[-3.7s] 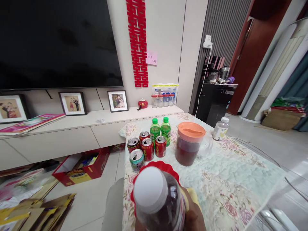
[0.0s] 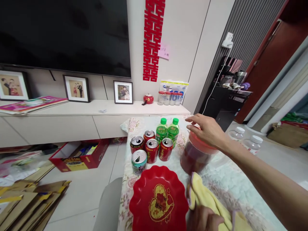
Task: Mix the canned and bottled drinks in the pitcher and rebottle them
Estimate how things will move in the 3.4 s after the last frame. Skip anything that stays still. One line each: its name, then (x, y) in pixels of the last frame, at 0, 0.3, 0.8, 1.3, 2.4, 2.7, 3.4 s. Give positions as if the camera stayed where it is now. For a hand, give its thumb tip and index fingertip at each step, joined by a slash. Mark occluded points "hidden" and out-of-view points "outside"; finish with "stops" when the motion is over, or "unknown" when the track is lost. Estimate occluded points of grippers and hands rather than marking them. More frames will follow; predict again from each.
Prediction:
green plastic bottle: (173, 133) (173, 133) (181, 119) hidden (170, 184) (167, 182) (167, 180)
green bottle cap: (176, 121) (176, 121) (192, 107) hidden (213, 179) (210, 184) (209, 185)
right hand: (189, 125)/(185, 122) (172, 122)/(173, 118) (186, 110)/(186, 109) unknown

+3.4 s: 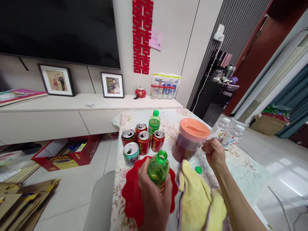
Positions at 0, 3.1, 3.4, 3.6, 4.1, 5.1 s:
right hand: (212, 136)/(208, 143) (226, 131)/(236, 143) (224, 131)/(236, 142) (222, 129)/(234, 140) (223, 129)/(232, 138) (223, 131)/(231, 136)

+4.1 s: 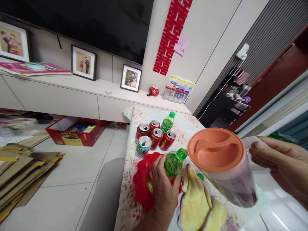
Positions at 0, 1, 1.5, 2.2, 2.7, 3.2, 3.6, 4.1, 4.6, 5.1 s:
right hand: (249, 144)/(251, 153) (247, 146)/(250, 152) (247, 144)/(249, 152) (247, 147)/(252, 152) (248, 146)/(257, 155) (248, 150)/(253, 150) (249, 142)/(252, 148) (251, 140)/(255, 151) (250, 143)/(253, 151) (250, 144)/(253, 151)

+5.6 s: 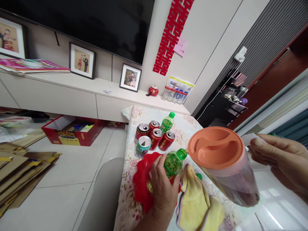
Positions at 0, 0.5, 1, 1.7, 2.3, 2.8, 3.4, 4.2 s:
right hand: (247, 139)/(250, 150) (248, 140)/(254, 154) (248, 140)/(250, 150) (248, 139)/(253, 152) (248, 139)/(255, 154) (248, 138)/(259, 154) (249, 139)/(256, 152) (248, 139)/(256, 152)

